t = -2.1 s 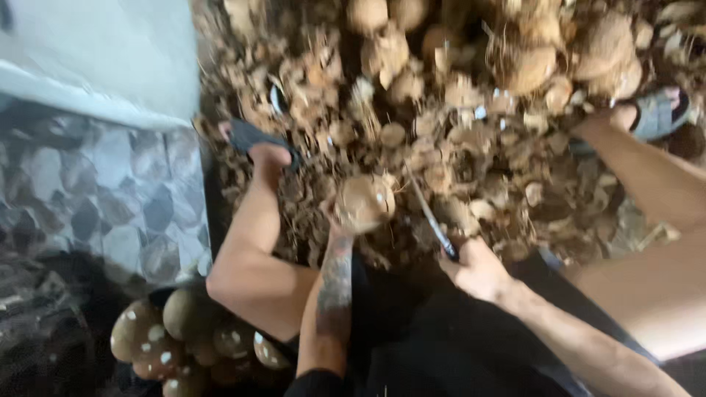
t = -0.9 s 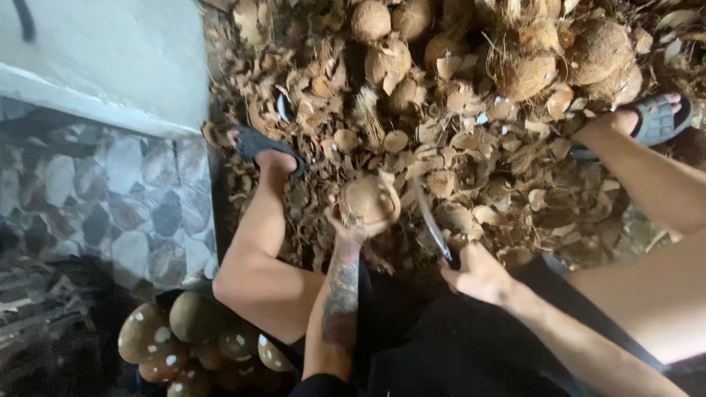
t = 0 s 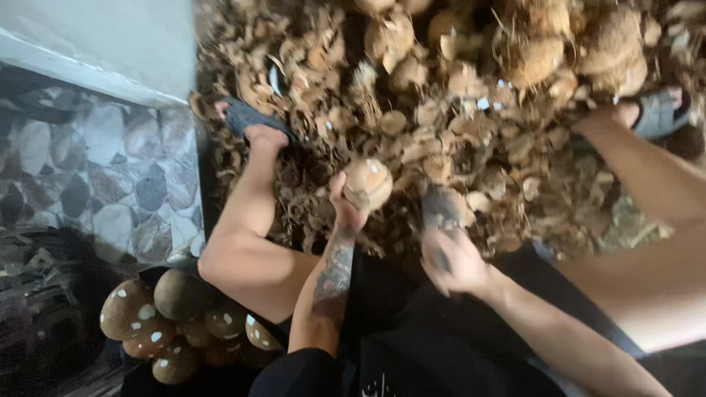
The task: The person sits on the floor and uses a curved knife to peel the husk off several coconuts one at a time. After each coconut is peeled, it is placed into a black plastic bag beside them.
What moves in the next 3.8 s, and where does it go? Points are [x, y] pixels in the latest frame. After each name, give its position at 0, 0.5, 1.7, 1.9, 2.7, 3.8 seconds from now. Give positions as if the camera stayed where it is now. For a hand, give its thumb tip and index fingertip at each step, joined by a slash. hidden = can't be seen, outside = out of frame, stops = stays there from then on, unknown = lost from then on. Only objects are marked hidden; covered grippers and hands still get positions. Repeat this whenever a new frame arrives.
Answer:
curved knife: [439, 221] [411, 241] [410, 213] [406, 229] [457, 190] [468, 239]
left hand: [343, 174]/[358, 169] [337, 183]/[359, 167] [352, 168]/[370, 167] [339, 173]/[357, 167] [321, 176]/[351, 164] [348, 174]/[371, 166]
right hand: [418, 262]/[427, 272] [402, 285]/[417, 308] [424, 265]/[438, 280] [424, 284]/[427, 279] [445, 236]/[448, 236] [420, 288]/[434, 298]

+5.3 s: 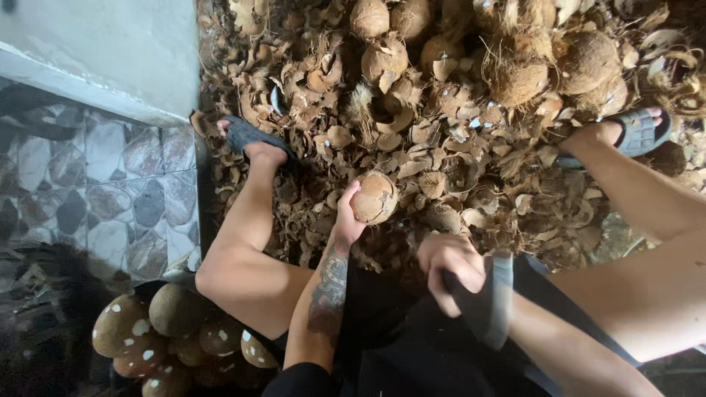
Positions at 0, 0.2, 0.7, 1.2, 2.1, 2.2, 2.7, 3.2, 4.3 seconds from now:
curved knife: [494, 300] [426, 234] [408, 221] [486, 254] [417, 210] [433, 220] [416, 211] [429, 215] [411, 230]
small brown coconut: [374, 197] [381, 212] [373, 196] [366, 194] [364, 195] [366, 200] [369, 204] [366, 204] [376, 207]
left hand: [359, 185]/[369, 185] [364, 192]/[372, 191] [355, 187]/[366, 182] [352, 186]/[359, 183] [334, 186]/[356, 178] [341, 185]/[363, 182] [345, 190]/[362, 185] [336, 189]/[358, 184] [356, 192]/[372, 190]
right hand: [427, 270]/[431, 276] [428, 266]/[439, 282] [423, 264]/[430, 267] [424, 266]/[427, 264] [423, 261]/[437, 271] [427, 259]/[431, 260] [422, 263]/[431, 269] [433, 260]/[442, 284] [421, 276]/[431, 273]

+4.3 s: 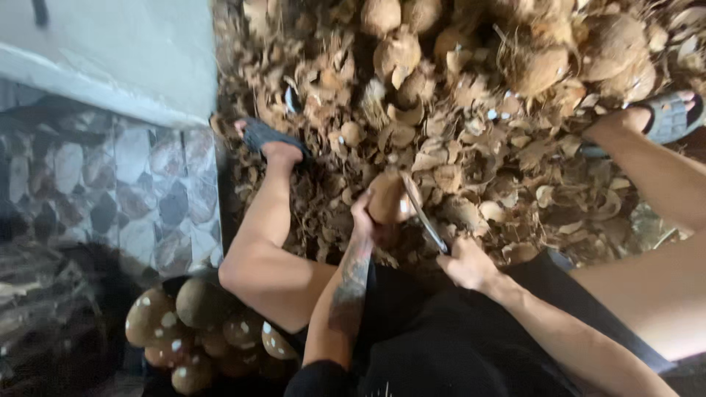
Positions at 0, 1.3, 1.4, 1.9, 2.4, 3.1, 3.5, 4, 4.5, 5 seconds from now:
curved knife: [426, 222] [424, 214] [439, 224] [436, 212] [415, 224] [470, 137] [458, 162] stops
small brown coconut: [390, 198] [385, 188] [386, 196] [378, 186] [387, 192] [388, 201] [318, 182] [182, 342] [220, 315] [228, 327]
left hand: [369, 184]/[386, 182] [364, 186]/[384, 171] [355, 192]/[388, 171] [349, 177]/[371, 170] [365, 180]/[383, 178] [375, 189]/[383, 182] [278, 188]/[311, 169] [130, 374]/[189, 328] [168, 360]/[232, 325] [130, 273]/[151, 256]
right hand: [436, 267]/[446, 265] [439, 257]/[444, 252] [444, 262]/[458, 273] [431, 254]/[442, 252] [440, 259]/[442, 241] [469, 179]/[487, 159] [332, 186]/[330, 145] [213, 361]/[164, 316] [256, 325]/[206, 315] [259, 234]/[240, 211]

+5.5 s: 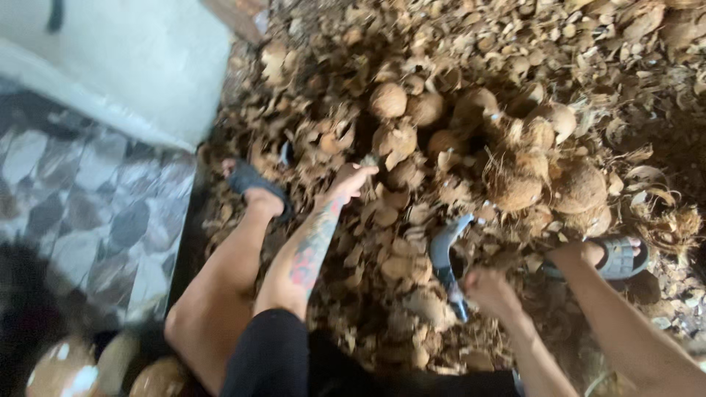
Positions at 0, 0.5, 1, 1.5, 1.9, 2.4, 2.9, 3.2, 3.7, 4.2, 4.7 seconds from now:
curved knife: [442, 256] [442, 265] [441, 260] [439, 271] [430, 269] [439, 308] [400, 341] [423, 352] [398, 324] outside [420, 325]
large brown coconut: [394, 141] [396, 147] [373, 148] [344, 255] [385, 271] [347, 263] [354, 267] [355, 271] [360, 281] [354, 274] [352, 269]
left hand: [382, 171]/[369, 174] [418, 149]/[377, 133] [371, 142]/[365, 140] [310, 239]/[339, 234] [360, 255]/[351, 240] [310, 246]/[338, 239] [325, 255]/[349, 249] [328, 259]/[350, 255] [324, 262]/[351, 260] [320, 259]/[341, 255] [304, 255]/[332, 249]
right hand: [466, 289]/[467, 288] [439, 318]/[455, 292] [432, 299]/[453, 276] [412, 287]/[431, 284] [423, 284]/[408, 289] [400, 342]/[406, 343] [399, 380]/[402, 388] outside [397, 380]/[408, 388] outside [404, 371]/[410, 393]

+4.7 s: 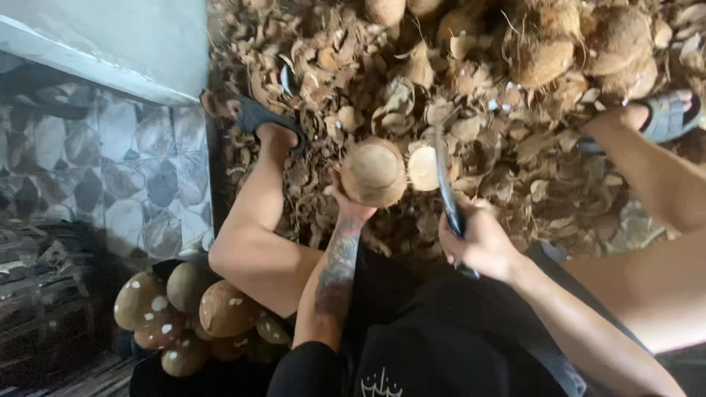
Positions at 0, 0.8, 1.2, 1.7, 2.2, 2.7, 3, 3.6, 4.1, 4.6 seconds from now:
curved knife: [447, 193] [562, 220] [440, 196] [441, 217] [461, 215] [427, 193] [477, 207] [418, 209] [428, 207] [452, 232]
large brown coconut: [374, 173] [378, 180] [379, 180] [377, 186] [381, 186] [376, 173] [384, 183] [385, 182] [375, 175] [386, 181]
left hand: [324, 166]/[351, 160] [350, 170]/[364, 165] [337, 174]/[357, 166] [334, 175]/[355, 160] [345, 173]/[374, 166] [352, 175]/[369, 164] [355, 171]/[376, 166] [352, 171]/[372, 166] [348, 171]/[367, 165] [368, 169]/[379, 169]
right hand: [438, 243]/[447, 260] [447, 258]/[451, 259] [447, 255]/[459, 276] [446, 262]/[457, 277] [454, 245]/[467, 269] [439, 244]/[452, 260] [450, 253]/[454, 254] [435, 273]/[446, 288] [437, 258]/[443, 261] [438, 238]/[446, 233]

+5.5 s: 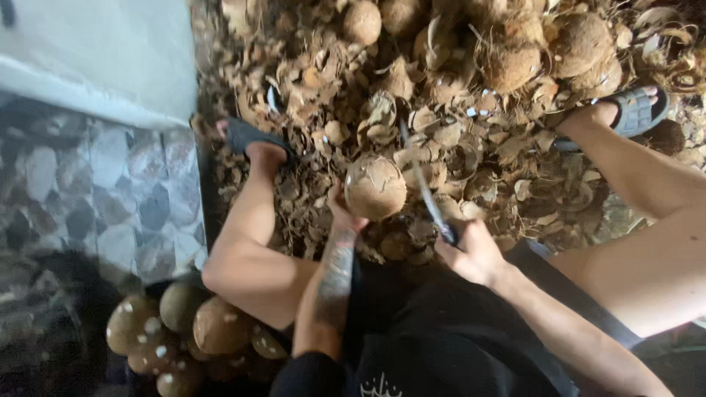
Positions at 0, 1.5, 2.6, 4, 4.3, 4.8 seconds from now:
curved knife: [428, 198] [410, 215] [409, 222] [400, 244] [432, 194] [515, 315]
left hand: [343, 177]/[365, 172] [335, 183]/[355, 177] [327, 182]/[345, 177] [338, 176]/[359, 173] [326, 180]/[359, 166] [339, 176]/[363, 171]
right hand: [433, 250]/[446, 264] [429, 254]/[440, 258] [423, 263]/[433, 264] [431, 278]/[432, 265] [442, 244]/[458, 250] [430, 258]/[433, 248]

